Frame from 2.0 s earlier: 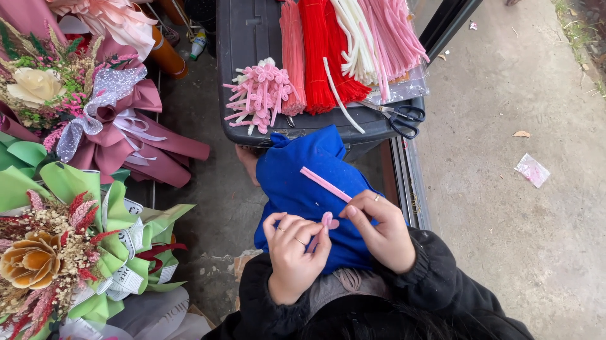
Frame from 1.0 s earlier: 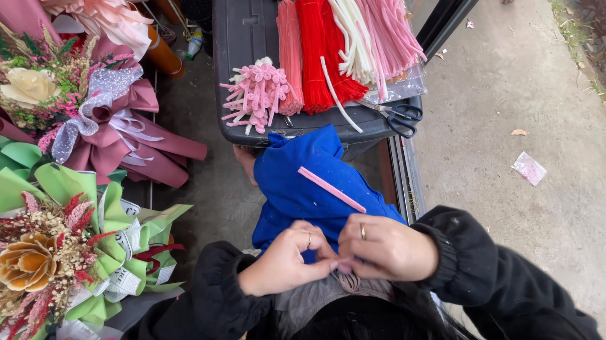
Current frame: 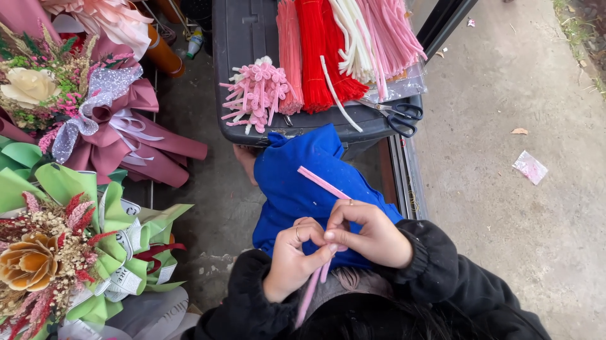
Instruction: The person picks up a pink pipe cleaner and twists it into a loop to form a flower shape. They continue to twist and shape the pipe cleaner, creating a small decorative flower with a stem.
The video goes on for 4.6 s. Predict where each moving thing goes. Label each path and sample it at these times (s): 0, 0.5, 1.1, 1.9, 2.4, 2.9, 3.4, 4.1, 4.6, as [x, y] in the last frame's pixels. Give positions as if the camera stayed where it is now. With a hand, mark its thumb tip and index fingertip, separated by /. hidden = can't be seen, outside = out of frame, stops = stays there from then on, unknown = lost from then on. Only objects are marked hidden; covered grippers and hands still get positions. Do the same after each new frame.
pink pipe cleaner: [329, 251] [327, 215] [337, 207] [330, 199] [331, 195] [333, 197] [326, 211] [325, 198] [344, 200]
left hand: [334, 251]/[325, 253] [326, 225]/[323, 218] [330, 205]/[334, 206] [329, 200]/[328, 196] [331, 203]/[333, 191] [333, 207]/[332, 199] [330, 205]/[328, 203] [320, 190]/[319, 188] [349, 208]/[344, 203]
right hand: [328, 236]/[333, 236] [340, 224]/[335, 217] [364, 208]/[358, 198] [346, 200]/[347, 194] [342, 201]/[343, 195] [340, 205]/[339, 201] [332, 216]/[334, 213] [329, 209]/[330, 198] [344, 191]/[348, 196]

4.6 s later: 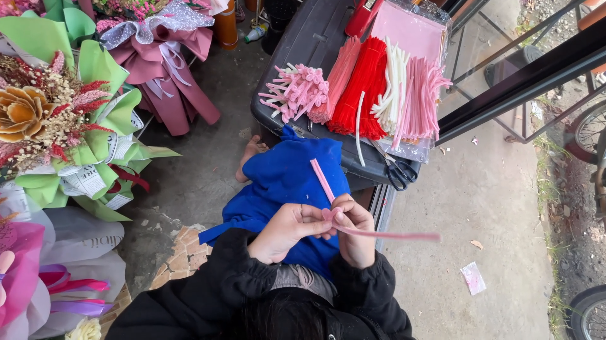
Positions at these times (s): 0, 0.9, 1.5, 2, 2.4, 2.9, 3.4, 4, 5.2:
pink pipe cleaner: [332, 219] [339, 231] [338, 239] [344, 235] [336, 236] [336, 239] [336, 232] [337, 238] [332, 220]
left hand: [335, 226]/[332, 221] [336, 232]/[333, 230] [336, 242]/[331, 243] [338, 236]/[337, 237] [330, 236]/[325, 235] [335, 241]/[329, 241] [328, 235]/[322, 236] [333, 245]/[330, 244] [330, 230]/[331, 224]
right hand: [336, 212]/[337, 219] [351, 239]/[344, 238] [347, 239]/[345, 245] [339, 233]/[342, 236] [352, 232]/[347, 229] [337, 238]/[339, 237] [339, 242]/[341, 239] [340, 242]/[351, 243] [353, 219]/[349, 216]

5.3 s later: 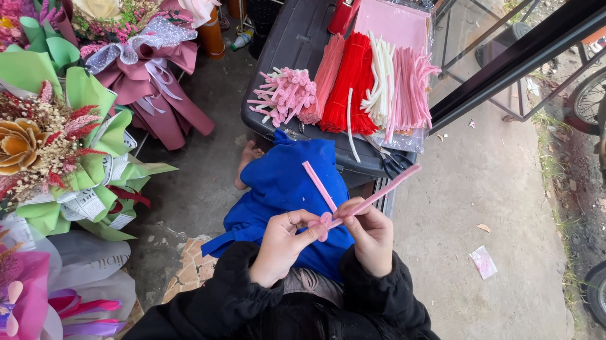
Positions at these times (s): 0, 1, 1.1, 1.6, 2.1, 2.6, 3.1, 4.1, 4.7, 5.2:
pink pipe cleaner: [325, 224] [327, 218] [327, 219] [326, 217] [329, 218] [328, 216] [323, 223] [322, 213] stops
left hand: [324, 230]/[325, 226] [322, 226]/[327, 223] [321, 226]/[326, 222] [318, 222]/[317, 219] [322, 225]/[321, 221] [320, 226]/[322, 223] [319, 228]/[323, 227] [320, 222]/[324, 210] [324, 218]/[323, 207] [320, 216]/[300, 197]
right hand: [345, 218]/[341, 215] [354, 233]/[356, 230] [354, 232]/[354, 229] [340, 229]/[342, 224] [328, 233]/[333, 227] [327, 236]/[327, 226] [329, 237]/[326, 231] [329, 230]/[330, 227] [331, 216]/[327, 225] [326, 214]/[327, 216]

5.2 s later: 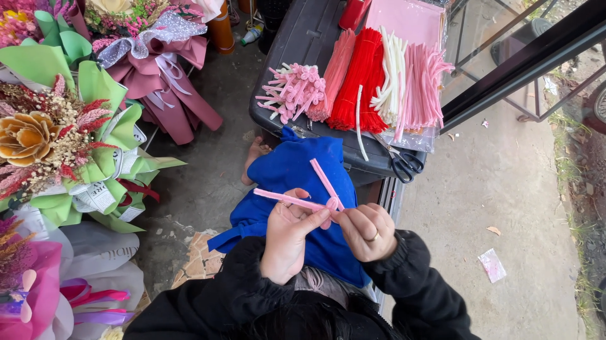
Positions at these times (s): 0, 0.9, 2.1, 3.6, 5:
left hand: [329, 213]/[308, 194] [325, 213]/[303, 189] [325, 219]/[303, 194] [327, 215]/[326, 203] [324, 230]/[327, 210]
right hand: [334, 211]/[335, 213] [325, 210]/[328, 215] [330, 224]/[329, 225] [330, 202]/[333, 204] [327, 200]/[325, 209]

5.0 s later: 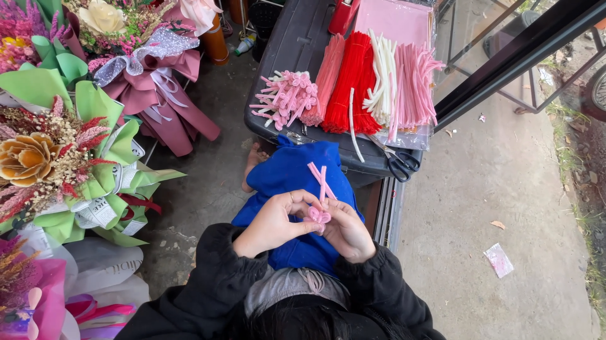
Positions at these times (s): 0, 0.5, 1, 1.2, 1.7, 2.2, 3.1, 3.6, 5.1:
pink pipe cleaner: [320, 215] [330, 225] [328, 227] [326, 229] [317, 221] [320, 231] [318, 238] [316, 227] [327, 233]
left hand: [320, 229]/[322, 209] [333, 242]/[340, 221] [333, 240]/[327, 231] [332, 239]/[329, 232] [325, 226]/[330, 223] [317, 239]/[323, 230] [322, 246]/[330, 239] [317, 238]/[327, 225] [336, 238]/[332, 243]
right hand: [322, 200]/[321, 208] [328, 197]/[330, 205] [321, 198]/[326, 208] [317, 200]/[324, 211] [319, 221]/[322, 232] [327, 235]/[324, 233] [332, 253]/[328, 252] [329, 244]/[324, 246] [335, 222]/[334, 231]

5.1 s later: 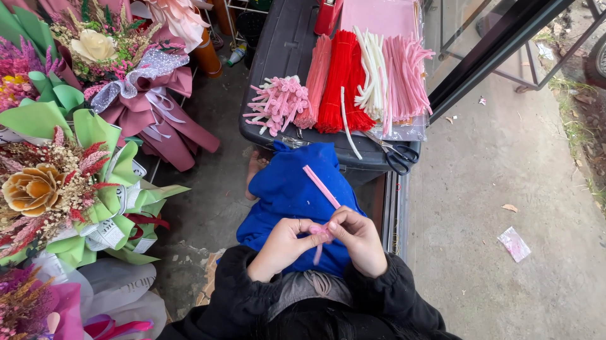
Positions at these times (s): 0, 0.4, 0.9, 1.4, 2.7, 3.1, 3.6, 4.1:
pink pipe cleaner: [321, 233] [324, 221] [318, 200] [327, 199] stops
pink pipe cleaner: [322, 187] [322, 187] [330, 190] [362, 180] [344, 214] [347, 213] [324, 200] [333, 209]
left hand: [330, 237]/[327, 242] [323, 228]/[320, 223] [316, 203]/[315, 198] [320, 196]/[314, 183] [330, 229]/[330, 216] [329, 236]/[329, 232] [318, 212]/[318, 213] [322, 226]/[323, 222]
right hand: [328, 221]/[329, 230] [336, 209]/[328, 213] [341, 213]/[346, 211] [358, 209]/[361, 211] [346, 217]/[352, 213] [346, 211]/[349, 204] [342, 204]/[344, 195] [343, 194]/[347, 185]

